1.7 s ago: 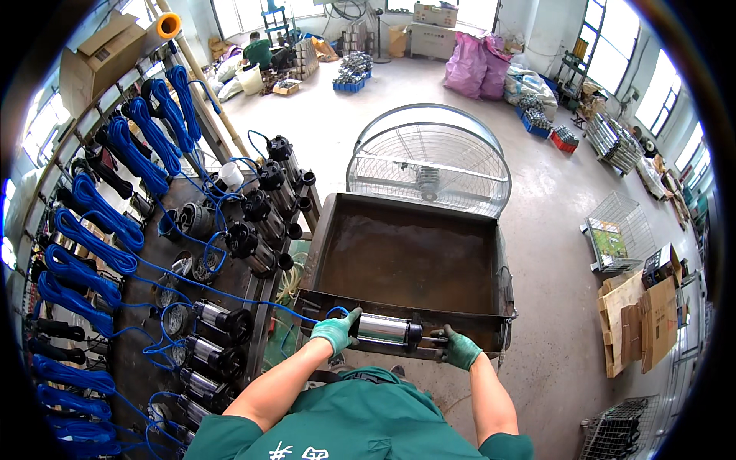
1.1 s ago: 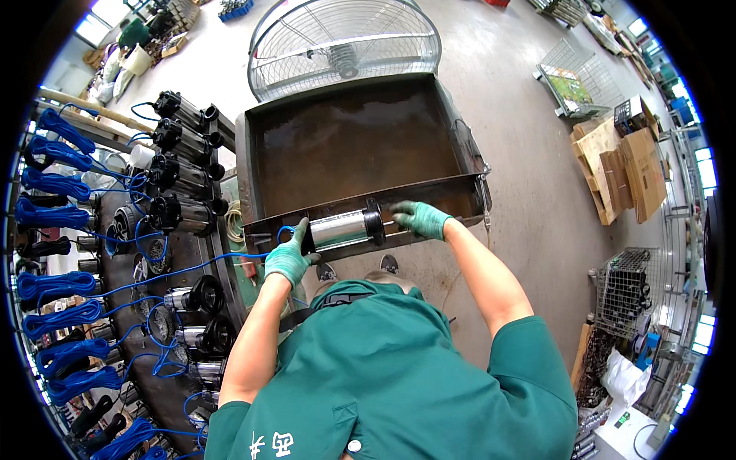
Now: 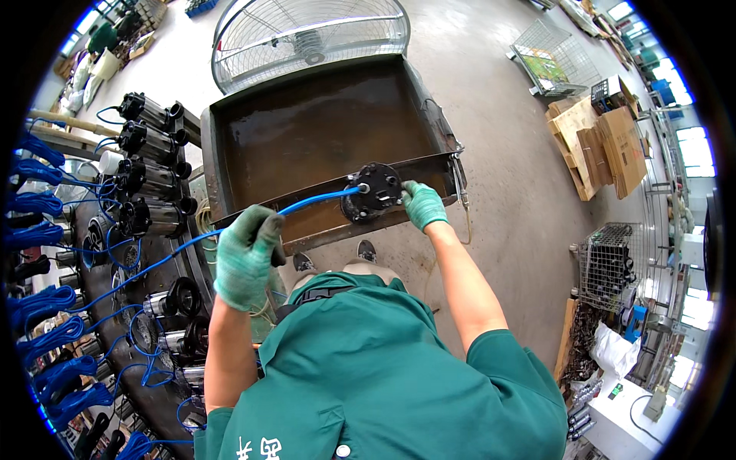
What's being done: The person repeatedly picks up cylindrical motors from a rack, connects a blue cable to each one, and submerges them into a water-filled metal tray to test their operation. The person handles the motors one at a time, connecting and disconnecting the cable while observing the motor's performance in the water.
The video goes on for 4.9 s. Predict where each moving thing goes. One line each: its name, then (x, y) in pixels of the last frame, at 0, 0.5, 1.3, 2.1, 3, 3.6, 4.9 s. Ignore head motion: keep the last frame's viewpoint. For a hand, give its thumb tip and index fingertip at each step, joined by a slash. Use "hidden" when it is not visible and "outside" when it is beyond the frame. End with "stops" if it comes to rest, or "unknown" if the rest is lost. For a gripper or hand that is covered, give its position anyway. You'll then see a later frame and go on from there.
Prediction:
steel and black pump motor with blue cable: (373, 192) (378, 191) (310, 220) (370, 197) (320, 213) (205, 247) (160, 263)
left hand: (275, 217)/(277, 225) (294, 220)/(294, 224) (219, 246)/(221, 254) (266, 222)/(267, 224) (200, 249)/(189, 252) (146, 269)/(142, 274) (115, 224)/(127, 209)
right hand: (405, 192)/(407, 186) (404, 195)/(403, 192) (347, 203)/(360, 191) (398, 194)/(400, 189) (377, 197)/(371, 180) (208, 243)/(214, 219) (282, 222)/(288, 225)

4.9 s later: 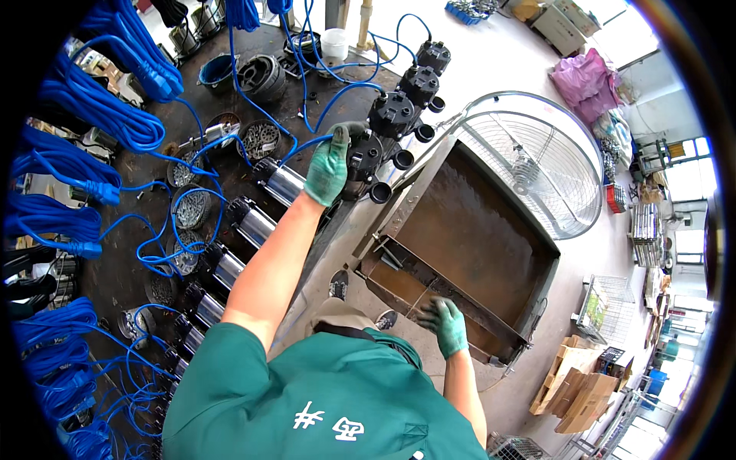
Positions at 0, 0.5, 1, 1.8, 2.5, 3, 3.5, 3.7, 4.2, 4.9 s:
steel and black pump motor with blue cable: (360, 162) (438, 230) (443, 305) (432, 302) (419, 288) (418, 288) (419, 290) (419, 290) (420, 290) (424, 295)
thin metal valve tube: hidden hidden hidden hidden hidden (474, 337) (465, 326) (459, 324) (464, 330) (463, 328)
left hand: (344, 131)/(361, 134) (459, 207)/(448, 234) (423, 267)/(419, 274) (406, 288)/(398, 273) (411, 299)/(402, 277) (408, 300)/(401, 279) (408, 301)/(403, 281) (409, 302)/(403, 281) (410, 303)/(403, 279) (414, 306)/(406, 284)
right hand: (439, 301)/(431, 299) (449, 307)/(448, 296) (480, 333)/(485, 323) (471, 340)/(481, 329) (498, 356)/(499, 357) (484, 350)/(483, 344) (475, 333)/(471, 328) (473, 328)/(464, 331) (481, 335)/(468, 337) (483, 325)/(468, 330)

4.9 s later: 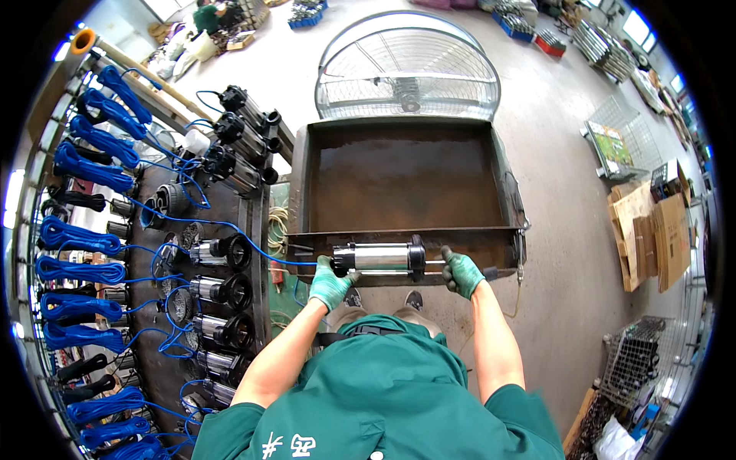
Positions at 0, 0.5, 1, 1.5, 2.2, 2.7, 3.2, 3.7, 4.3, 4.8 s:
metal air inflator with yellow hose: (521, 252) (521, 252) (521, 252) (521, 252) (521, 252) (521, 252) (521, 252) (518, 252) (497, 281) (463, 287)
right hand: (446, 245)/(438, 261) (445, 254)/(441, 258) (450, 250)/(448, 258) (443, 249)/(437, 255) (440, 256)/(443, 250) (441, 267)/(443, 253) (434, 264)/(439, 258) (512, 269)/(525, 267) (483, 246)/(483, 249) (457, 254)/(452, 258)

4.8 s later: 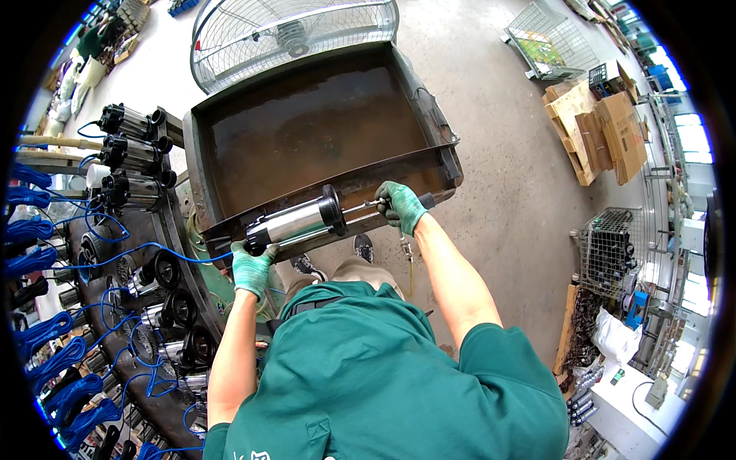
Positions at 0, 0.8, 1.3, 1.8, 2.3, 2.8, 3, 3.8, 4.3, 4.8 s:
metal air inflator with yellow hose: (398, 225) (394, 226) (440, 190) (455, 167) (450, 173) stops
left hand: (275, 246)/(250, 241) (274, 247)/(247, 241) (274, 246)/(250, 240) (279, 242)/(257, 238) (221, 240)/(211, 236) (212, 230)/(218, 232) (212, 230)/(218, 233) (225, 243)/(232, 250) (246, 253)/(244, 247) (243, 255)/(243, 239)
right hand: (383, 191)/(378, 196) (381, 192)/(378, 198) (434, 164)/(435, 163) (447, 149)/(456, 148) (322, 175)/(330, 170) (318, 187)/(324, 184) stops

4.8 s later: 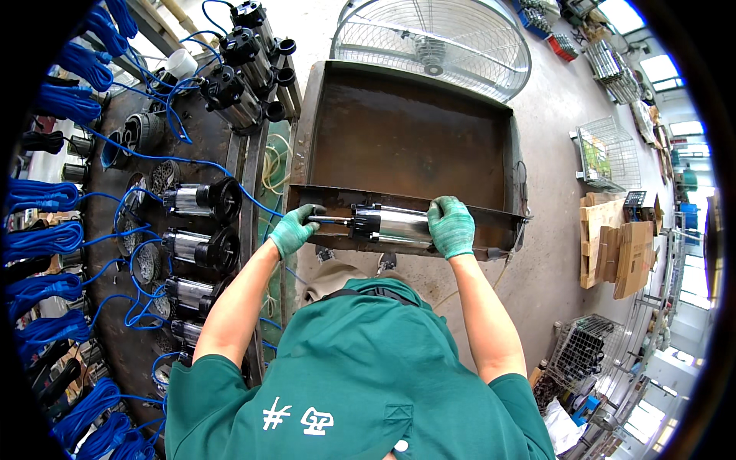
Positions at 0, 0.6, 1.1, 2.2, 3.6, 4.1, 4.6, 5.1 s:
steel and black pump motor with blue cable: (399, 225) (403, 222) (408, 226) (408, 225) (409, 225) (408, 225) (409, 227) (428, 231)
left hand: (319, 226)/(324, 211) (318, 221)/(315, 209) (309, 220)/(302, 213) (309, 222)/(302, 210) (309, 203)/(309, 210) (308, 219)/(309, 209) (306, 219)/(308, 204) (270, 232)/(268, 224)
right hand: (434, 204)/(436, 205) (433, 206)/(436, 207) (428, 207)/(431, 209) (423, 207)/(426, 206) (423, 205)/(427, 205) (421, 206)/(425, 205) (419, 205)/(423, 204) (501, 249)/(509, 254)

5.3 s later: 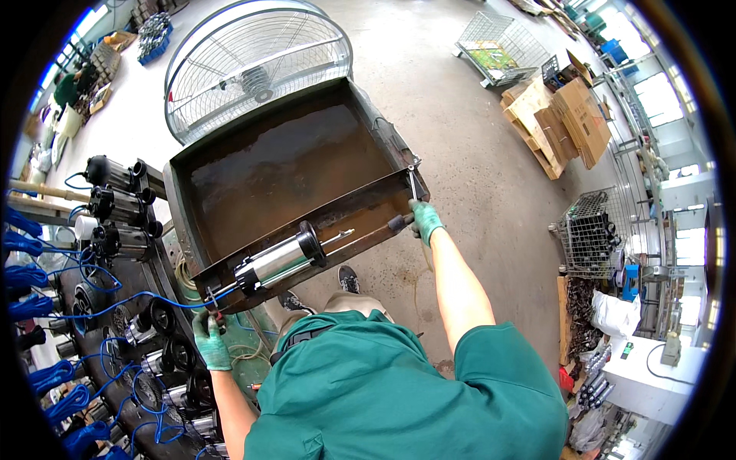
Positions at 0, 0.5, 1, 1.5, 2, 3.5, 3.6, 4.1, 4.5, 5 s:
steel and black pump motor with blue cable: (279, 261) (279, 261) (266, 267) (271, 265) (269, 265) (265, 256) (265, 256) (279, 259) (276, 265) (269, 266)
metal air inflator with yellow hose: (415, 191) (250, 271) (212, 334) (212, 327) (210, 326) (214, 282) (266, 260) (418, 192) (413, 187) (396, 195)
left hand: (211, 316)/(207, 309) (232, 272)/(227, 251) (186, 300)/(198, 304) (205, 290)/(213, 298) (207, 289)/(215, 299) (190, 248)/(190, 242) (239, 219)/(242, 210) (283, 276)/(277, 263) (286, 288)/(281, 281) (269, 287)/(263, 276)
right hand: (410, 202)/(410, 208) (281, 291)/(276, 280) (283, 240)/(283, 233) (293, 231)/(292, 228) (292, 230)/(292, 229) (276, 283)/(267, 262) (297, 281)/(295, 261) (417, 214)/(426, 213) (414, 208)/(425, 194) (303, 242)/(303, 238)

